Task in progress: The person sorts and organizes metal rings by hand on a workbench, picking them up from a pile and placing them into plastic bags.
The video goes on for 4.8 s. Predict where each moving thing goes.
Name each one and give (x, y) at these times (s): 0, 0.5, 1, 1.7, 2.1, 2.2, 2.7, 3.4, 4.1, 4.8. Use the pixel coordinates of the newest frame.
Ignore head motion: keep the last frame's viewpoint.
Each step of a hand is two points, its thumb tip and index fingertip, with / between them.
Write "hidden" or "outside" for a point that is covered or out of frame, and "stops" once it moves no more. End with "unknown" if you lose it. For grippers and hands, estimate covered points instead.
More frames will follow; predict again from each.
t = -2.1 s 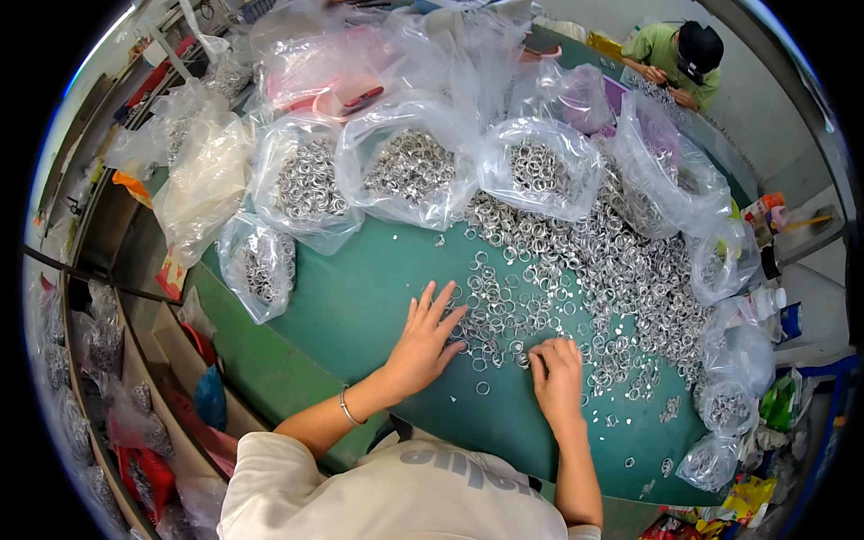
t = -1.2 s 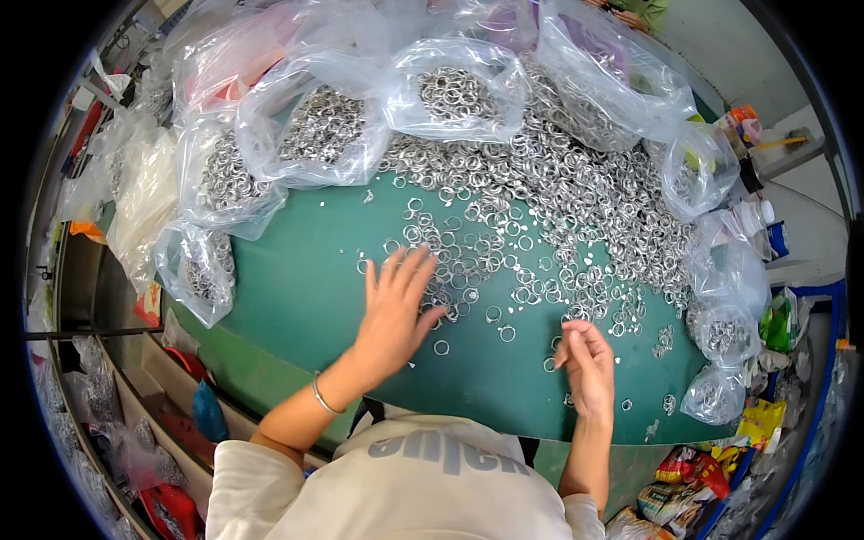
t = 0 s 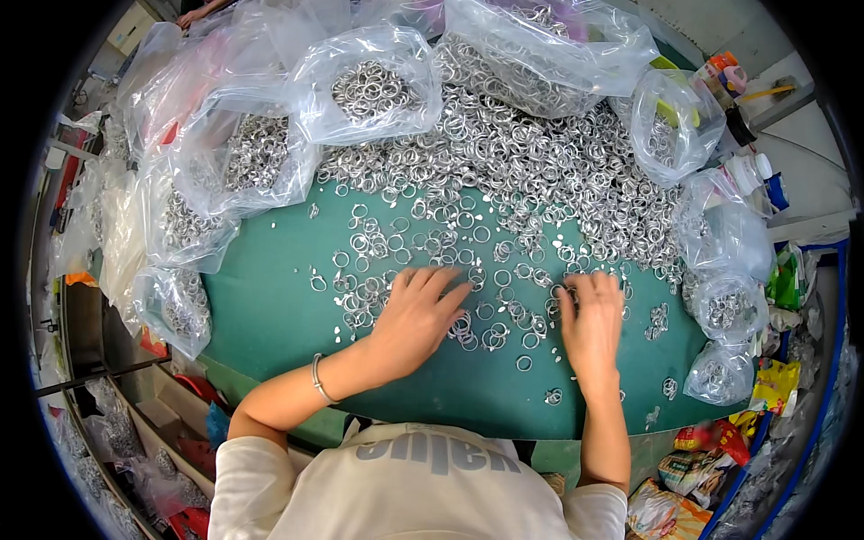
left hand: (455, 314)/(471, 288) (483, 323)/(495, 299) (453, 322)/(472, 318) (478, 285)/(488, 262) (499, 287)/(506, 265) (495, 283)/(501, 261) (460, 272)/(464, 253) (413, 221)/(407, 243) (444, 220)/(453, 212) (433, 225)/(430, 218)
right hand: (560, 292)/(567, 282) (510, 314)/(502, 292) (640, 310)/(641, 298) (567, 291)/(574, 280) (570, 296)/(568, 283) (572, 297)/(569, 286) (548, 274)/(533, 264) (491, 250)/(502, 246) (477, 229)/(479, 221) (484, 235)/(485, 228)

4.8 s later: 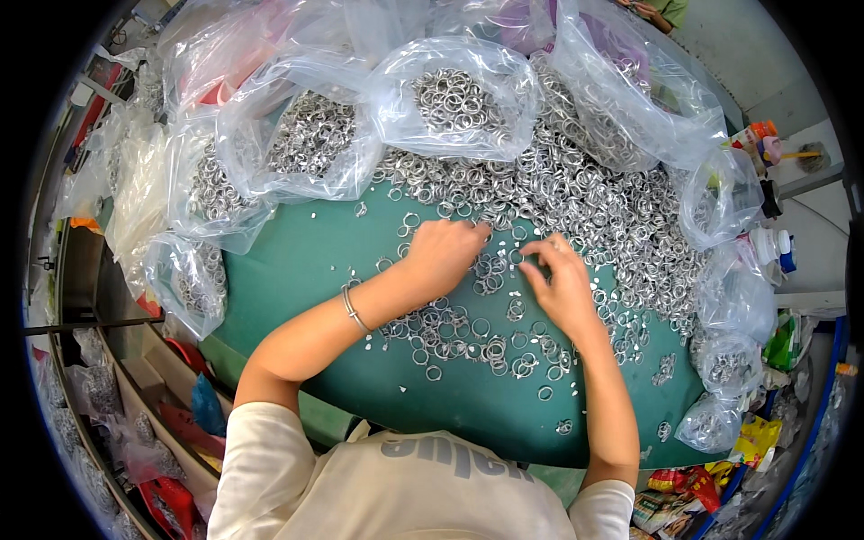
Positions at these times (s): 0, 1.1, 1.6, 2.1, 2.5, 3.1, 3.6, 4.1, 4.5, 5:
bunch of silver metal rings: hidden (459, 240) (437, 245) (444, 253) (449, 258) (457, 266) (437, 261) (430, 270) (421, 276) (412, 266)
left hand: (477, 246)/(476, 239) (470, 233)/(465, 247) (465, 231)/(462, 249) (477, 222)/(480, 210) (445, 234)/(446, 225) (482, 273)/(483, 251) (464, 268)/(463, 265) (453, 277)/(451, 270) (447, 285)/(450, 275) (437, 268)/(446, 273)
right hand: (526, 265)/(528, 259) (527, 234)/(512, 239) (513, 227)/(515, 231) (505, 231)/(510, 229) (504, 242)/(512, 231) (499, 259)/(504, 259) (500, 231)/(501, 226) (505, 254)/(505, 261) (487, 256)/(480, 260) (451, 268)/(447, 254)

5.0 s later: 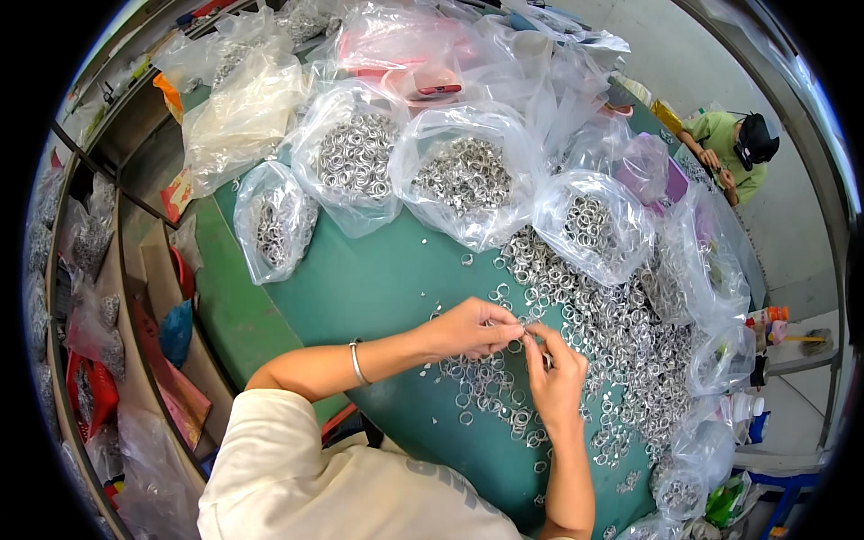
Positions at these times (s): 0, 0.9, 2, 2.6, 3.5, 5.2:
handful of silver metal rings: hidden hidden (471, 334) (441, 390) (448, 417) (458, 430)
left hand: (519, 336)/(519, 343) (512, 270)/(525, 258) (499, 322)/(509, 326) (469, 370)/(481, 383) (468, 390)/(464, 410) (482, 409)/(480, 425)
right hand: (526, 341)/(530, 330) (559, 345)/(560, 337) (566, 371)/(564, 370) (545, 346)/(553, 346) (488, 374)/(493, 364) (500, 431)/(504, 409)

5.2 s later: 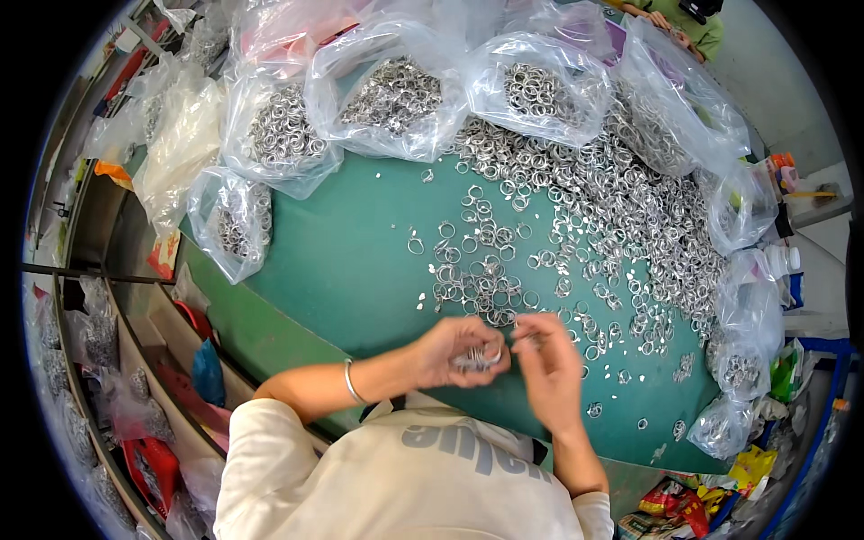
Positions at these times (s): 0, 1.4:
handful of silver metal rings: (475, 358) (454, 376)
left hand: (493, 327)/(497, 345) (481, 347)/(478, 377)
right hand: (520, 345)/(515, 319) (494, 332)/(498, 301)

